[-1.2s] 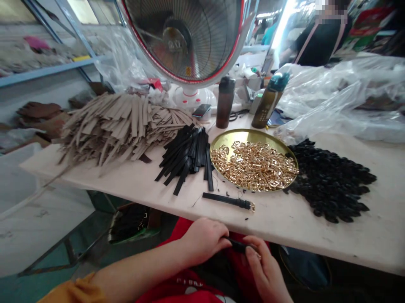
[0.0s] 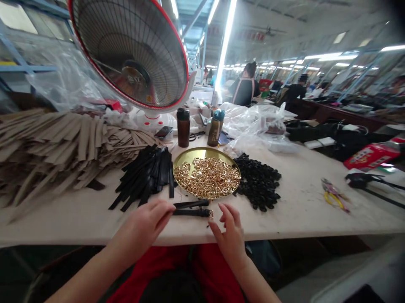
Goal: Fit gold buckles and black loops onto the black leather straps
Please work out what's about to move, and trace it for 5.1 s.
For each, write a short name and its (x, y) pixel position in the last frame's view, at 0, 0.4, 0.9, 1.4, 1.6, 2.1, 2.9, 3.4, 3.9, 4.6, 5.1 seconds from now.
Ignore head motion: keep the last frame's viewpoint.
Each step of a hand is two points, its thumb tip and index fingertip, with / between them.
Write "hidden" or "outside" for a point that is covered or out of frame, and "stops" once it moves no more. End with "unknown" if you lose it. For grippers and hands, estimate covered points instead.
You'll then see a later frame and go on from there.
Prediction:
black leather strap: hidden (200, 219) (199, 242) (190, 261) (210, 227) (205, 244) (205, 246) (201, 260) (194, 224) (191, 231) (190, 232)
small black loop: hidden hidden hidden (240, 192) (224, 216) (222, 240) (213, 243) (210, 256) hidden hidden hidden
gold buckle: hidden hidden hidden hidden hidden hidden hidden hidden hidden (208, 187) (200, 222)
left hand: (168, 212)/(171, 209) (201, 225)/(204, 234) (207, 228)/(214, 224) (199, 239)/(207, 235) (197, 235)/(206, 237) (197, 254)/(210, 239) (202, 249)/(203, 258) (199, 263)/(206, 253) (188, 227)/(192, 234) (187, 236)/(190, 243) (189, 236)/(193, 241)
right hand: (213, 220)/(217, 207) (203, 256)/(200, 261) (246, 192)/(248, 192) (238, 195)/(240, 191) (225, 213)/(223, 209) (224, 237)/(226, 235) (215, 243)/(215, 237) (206, 256)/(207, 254) (212, 189)/(210, 187) (209, 188)/(208, 188) (200, 220)/(197, 215)

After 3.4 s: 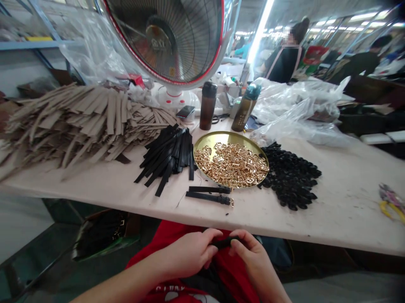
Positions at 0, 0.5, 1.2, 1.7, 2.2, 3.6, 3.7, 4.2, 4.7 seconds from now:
black leather strap: (221, 243) (215, 208) (212, 214) (212, 216) (217, 219) (220, 224) (220, 224) (222, 230) (224, 228)
gold buckle: hidden hidden (231, 173) (223, 208) (211, 220) (213, 225) (212, 225) (213, 232) (215, 230)
left hand: (221, 247)/(227, 238) (210, 210)/(213, 217) (209, 218)/(210, 225) (211, 219)/(214, 224) (211, 224)/(210, 227) (218, 230)/(213, 230) (218, 230)/(212, 232) (215, 240)/(212, 241) (219, 237)/(213, 239)
right hand: (227, 241)/(227, 238) (236, 176)/(233, 173) (231, 174)/(231, 174) (225, 207)/(220, 200) (211, 225)/(210, 218) (217, 229)/(215, 227) (219, 229)/(216, 231) (217, 234)/(217, 234) (220, 230)/(222, 233)

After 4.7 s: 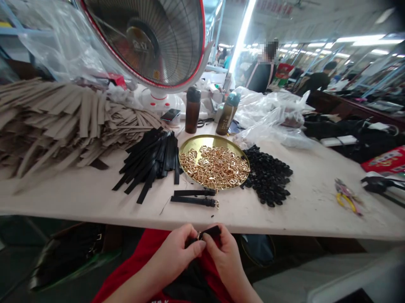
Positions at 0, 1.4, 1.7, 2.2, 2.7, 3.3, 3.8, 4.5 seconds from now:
black leather strap: (208, 233) (200, 220) (200, 225) (200, 228) (202, 231) (202, 239) (201, 240) (208, 241)
gold buckle: (200, 236) (213, 223) (214, 220) (211, 226) (210, 223) (211, 231) (209, 234) (203, 242)
left hand: (204, 242)/(198, 246) (202, 221)/(202, 224) (200, 228)/(201, 229) (200, 231)/(199, 236) (202, 233)/(199, 240) (199, 242)/(200, 246) (201, 242)/(203, 246) (200, 243)/(200, 239)
right hand: (205, 235)/(207, 239) (218, 221)/(214, 209) (216, 223)/(211, 219) (212, 226)/(212, 219) (212, 232)/(214, 229) (212, 236)/(214, 232) (210, 237)/(209, 233) unknown

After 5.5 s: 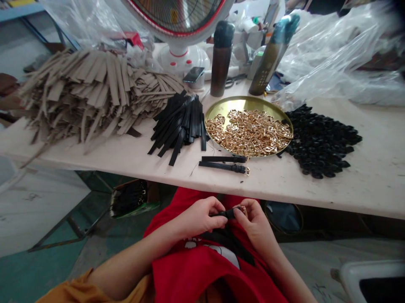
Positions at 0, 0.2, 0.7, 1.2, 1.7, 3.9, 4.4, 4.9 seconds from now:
black leather strap: (227, 215) (226, 222) (225, 228) (225, 236) (226, 237) hidden (232, 160) (217, 157)
gold buckle: (243, 210) (246, 220) (240, 229) (241, 236) (240, 240) hidden (241, 161) (244, 158)
left hand: (227, 221)/(226, 215) (227, 228)/(227, 221) (226, 226)/(223, 226) (222, 237)/(225, 234) (227, 244)/(222, 251) unknown
right hand: (235, 210)/(241, 209) (230, 216)/(232, 217) (228, 223)/(230, 226) (228, 230)/(229, 234) (230, 229)/(229, 232) unknown

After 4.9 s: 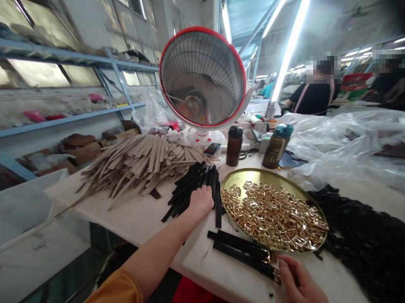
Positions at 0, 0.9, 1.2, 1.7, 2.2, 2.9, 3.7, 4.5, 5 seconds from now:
black leather strap: hidden hidden (259, 256) outside outside (270, 287) (267, 294) outside outside
small black loop: hidden hidden hidden hidden hidden hidden (329, 283) (303, 302) outside
right hand: (279, 263)/(277, 258) (284, 263)/(279, 259) (323, 281)/(304, 261) (306, 298)/(300, 289) (306, 296)/(300, 286) (351, 278)/(349, 275) (334, 281)/(336, 285) outside outside/(292, 302)

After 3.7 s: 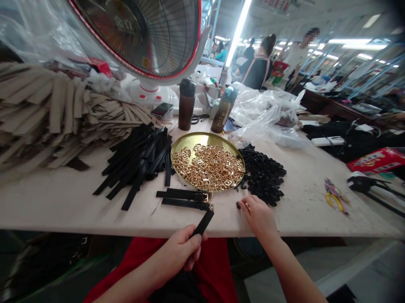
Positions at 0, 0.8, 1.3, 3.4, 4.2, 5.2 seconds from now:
black leather strap: (201, 226) (214, 226) (210, 232) (207, 266) (211, 233) (188, 207)
small black loop: (239, 205) (223, 221) (215, 229) (214, 267) (202, 240) hidden
left hand: (203, 236)/(206, 242) (210, 235)/(214, 239) (207, 238)/(208, 252) (204, 264)/(197, 279) (199, 245)/(202, 251) (190, 215)/(190, 220)
right hand: (241, 203)/(242, 205) (226, 224)/(226, 222) (217, 231)/(217, 223) (207, 269)/(208, 266) (207, 240)/(205, 239) (215, 181)/(218, 184)

